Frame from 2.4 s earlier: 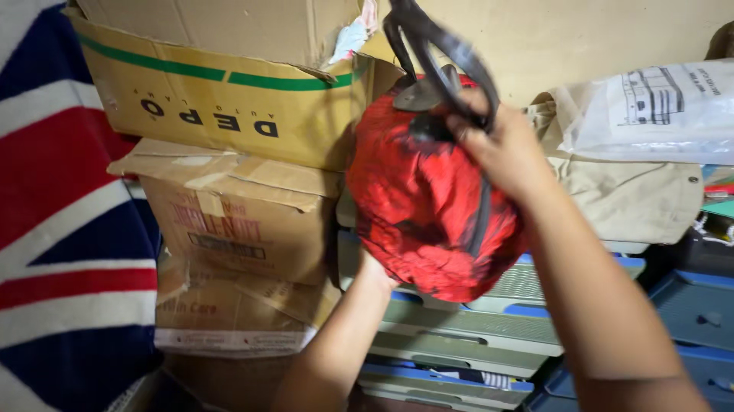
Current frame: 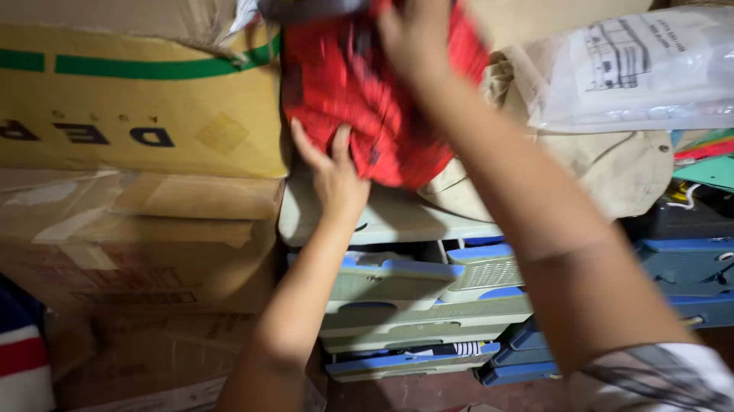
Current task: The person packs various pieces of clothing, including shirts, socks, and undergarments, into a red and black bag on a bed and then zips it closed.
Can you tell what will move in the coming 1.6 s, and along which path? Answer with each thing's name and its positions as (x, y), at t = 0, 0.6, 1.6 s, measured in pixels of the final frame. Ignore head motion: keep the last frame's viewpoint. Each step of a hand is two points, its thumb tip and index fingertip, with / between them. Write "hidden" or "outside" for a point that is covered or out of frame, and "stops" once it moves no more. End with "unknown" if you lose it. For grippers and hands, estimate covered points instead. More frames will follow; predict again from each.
red and black floral bag: (381, 92) (386, 113) (426, 130)
clear plastic package with printed sheet: (631, 71) (631, 71) outside
left hand: (368, 165)/(346, 128) (412, 117)/(411, 92) (618, 134)/(614, 93)
right hand: (394, 33)/(395, 13) (336, 89)/(347, 66) (713, 98)/(685, 112)

